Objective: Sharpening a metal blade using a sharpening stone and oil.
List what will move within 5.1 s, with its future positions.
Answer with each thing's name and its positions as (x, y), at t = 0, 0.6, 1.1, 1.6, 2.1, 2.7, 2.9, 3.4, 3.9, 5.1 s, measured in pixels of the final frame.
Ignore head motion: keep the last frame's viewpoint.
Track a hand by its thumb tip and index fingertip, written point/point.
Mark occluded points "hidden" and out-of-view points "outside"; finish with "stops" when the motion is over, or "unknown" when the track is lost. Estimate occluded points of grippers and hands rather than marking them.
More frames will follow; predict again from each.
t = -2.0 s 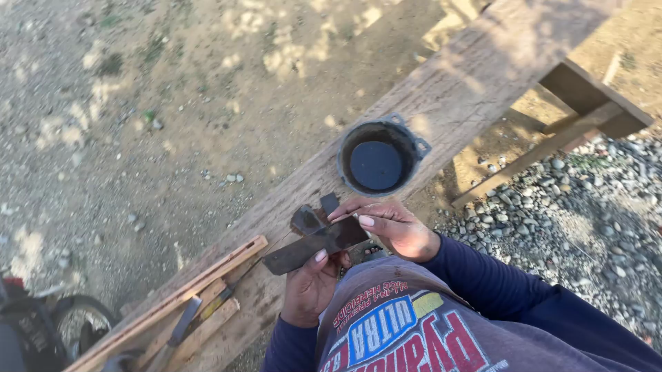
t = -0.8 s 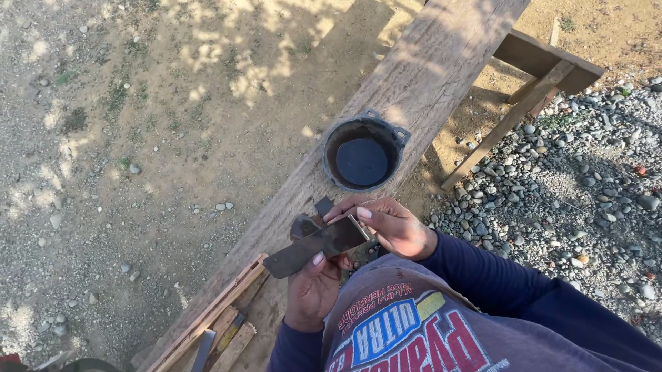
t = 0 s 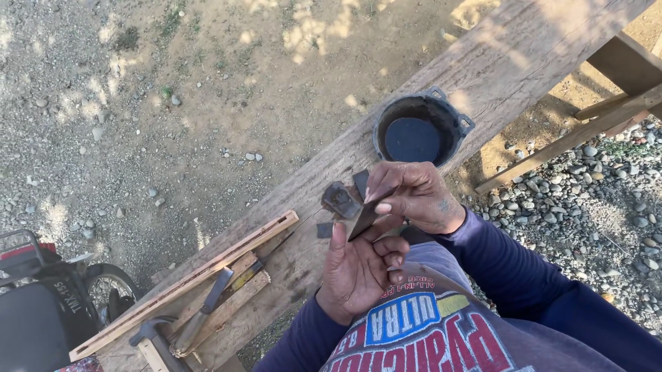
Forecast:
long dark metal plane blade: (368, 214) (365, 218) (361, 234) (364, 236) (358, 229) (304, 248) (299, 255) stops
short gray metal blade: (326, 230) (326, 230) (326, 230) (326, 230) (326, 230) (326, 230) (326, 230) (320, 228) (325, 226) (385, 226)
left hand: (335, 223)/(398, 220) (342, 240)/(380, 231) (340, 254)/(377, 243) (341, 256)/(380, 243) (338, 249)/(373, 239) (309, 268)/(290, 257) (306, 271)/(287, 263) (303, 269)/(283, 263) (304, 267)/(282, 260) (370, 241)/(368, 231)
right hand: (380, 211)/(379, 204) (371, 200)/(367, 197) (367, 205)/(375, 213) (376, 191)/(376, 213) (367, 182)/(366, 203) (380, 227)/(385, 229) (381, 242)/(385, 234) (329, 237)/(324, 218) (337, 229)/(332, 224) (380, 235)/(377, 225)

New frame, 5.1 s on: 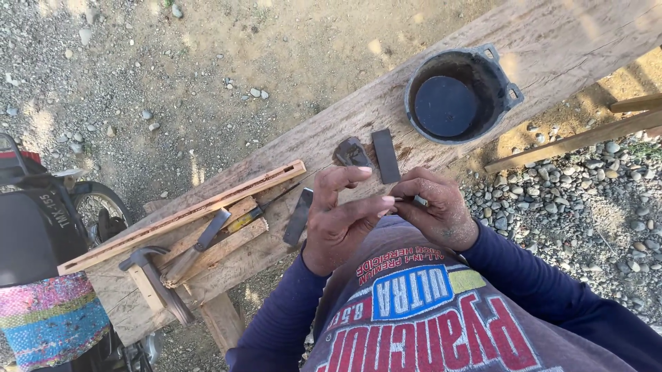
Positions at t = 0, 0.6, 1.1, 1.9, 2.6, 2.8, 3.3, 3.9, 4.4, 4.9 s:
short gray metal blade: (407, 199) (386, 200) (384, 203) (388, 206) (391, 207) (393, 215) (381, 185) (371, 193) (377, 180) (460, 95)
left hand: (388, 213)/(392, 204) (390, 210)/(391, 190) (388, 211)/(392, 187) (380, 207)/(393, 197) (400, 211)/(402, 202) (407, 229)/(406, 208) (390, 203)/(390, 183) (370, 202)/(370, 194) (373, 190)/(363, 170) (405, 167)/(397, 149)
right hand: (394, 208)/(395, 196) (390, 216)/(400, 210) (393, 221)/(395, 216) (391, 220)/(394, 214) (399, 213)/(405, 204) (404, 216)/(410, 206) (386, 205)/(398, 196) (377, 194)/(374, 196) (385, 188)/(382, 179) (462, 97)/(467, 93)

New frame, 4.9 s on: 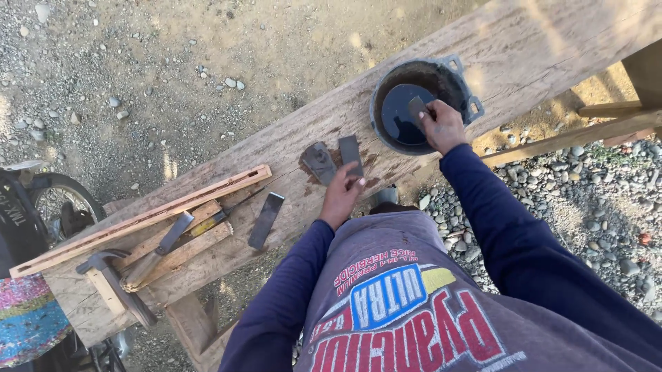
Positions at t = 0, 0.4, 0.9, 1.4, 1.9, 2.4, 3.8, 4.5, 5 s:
short gray metal blade: (419, 111) (412, 113) (408, 113) (406, 108) (402, 104) (320, 179) (318, 188) (317, 188) (313, 181)
left hand: (363, 184)/(357, 164) (334, 227)/(328, 218) (333, 223)/(328, 215) (322, 222)/(319, 213) (317, 219)/(313, 210) (314, 205)/(308, 190) (324, 208)/(315, 186) (324, 208)/(315, 185) (319, 202)/(309, 179)
right hand: (421, 113)/(426, 109) (415, 111)/(418, 111) (408, 127)/(420, 107) (408, 120)/(422, 105) (401, 119)/(412, 101) (324, 193)/(327, 170) (334, 204)/(319, 184) (332, 206)/(319, 183) (328, 197)/(314, 177)

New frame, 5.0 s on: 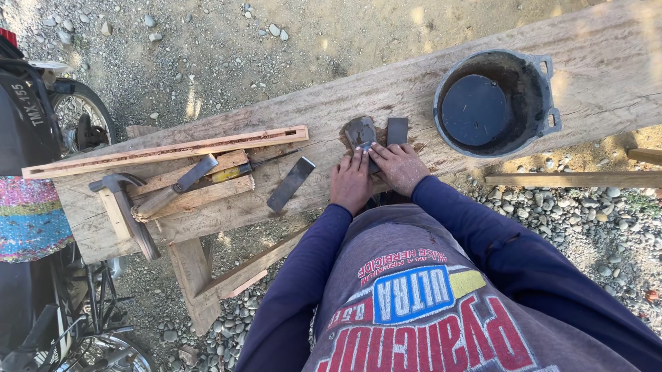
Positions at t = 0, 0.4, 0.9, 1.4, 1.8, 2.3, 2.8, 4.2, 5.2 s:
short gray metal blade: (368, 156) (368, 149) (367, 144) (371, 158) (369, 155) (366, 141) (367, 145) (366, 146) (369, 153)
left hand: (369, 178)/(364, 152) (368, 173)/(363, 147) (365, 168)/(362, 141) (369, 181)/(366, 156) (368, 178)/(366, 152) (364, 165)/(361, 137) (365, 170)/(362, 141) (366, 170)/(362, 142) (369, 178)/(366, 150)
right hand: (380, 176)/(371, 151) (377, 170)/(371, 144) (376, 165)/(369, 140) (381, 178)/(374, 154) (379, 176)/(373, 151) (374, 162)/(369, 137) (376, 164)/(370, 140) (377, 165)/(370, 141) (379, 175)/(374, 150)

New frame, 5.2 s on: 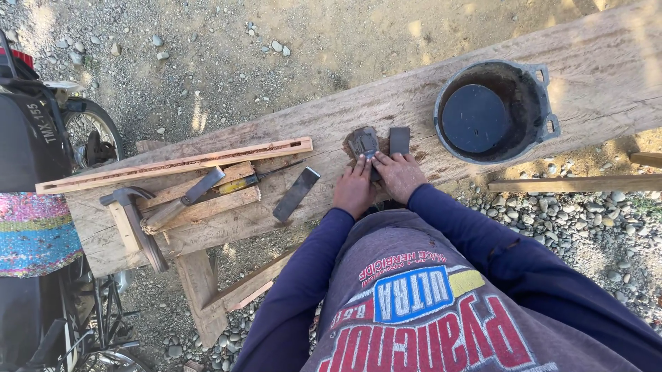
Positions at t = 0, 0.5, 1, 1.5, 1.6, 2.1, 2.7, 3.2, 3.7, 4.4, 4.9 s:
left hand: (371, 187)/(367, 159) (372, 193)/(369, 165) (369, 186)/(365, 158) (369, 179)/(364, 151) (370, 186)/(366, 157) (367, 177)/(363, 150) (365, 176)/(362, 149) (367, 186)/(364, 158) (369, 194)/(365, 166) (369, 193)/(363, 165) (363, 175)/(359, 152)
right hand: (380, 183)/(375, 159) (382, 188)/(376, 164) (381, 180)/(374, 157) (379, 174)/(372, 150) (381, 180)/(373, 156) (376, 173)/(370, 150) (376, 171)/(370, 148) (376, 181)/(371, 158) (379, 189)/(373, 165) (376, 188)/(370, 165) (376, 175)/(365, 151)

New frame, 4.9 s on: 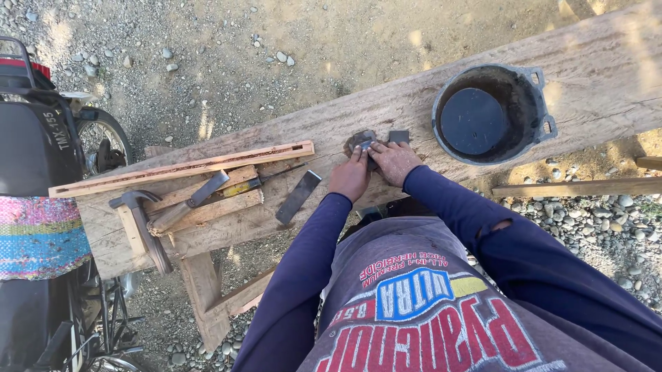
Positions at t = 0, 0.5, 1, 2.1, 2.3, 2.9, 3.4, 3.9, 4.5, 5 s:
short gray metal blade: (367, 154) (369, 167) (366, 158) (371, 172) (368, 157) (368, 158) (369, 166) (370, 169) (370, 167) (369, 159)
left hand: (368, 173)/(363, 150) (369, 191)/(364, 164) (369, 181)/(362, 155) (374, 196)/(369, 170) (371, 180)/(365, 155) (370, 180)/(365, 155) (372, 189)/(366, 164) (373, 193)/(367, 166) (374, 191)/(368, 165) (371, 181)/(365, 156)
right hand: (381, 173)/(370, 150) (379, 186)/(372, 163) (377, 175)/(369, 154) (381, 192)/(376, 168) (377, 177)/(371, 153) (377, 179)/(372, 154) (378, 186)/(374, 163) (380, 189)/(375, 165) (380, 188)/(375, 164) (379, 178)/(372, 155)

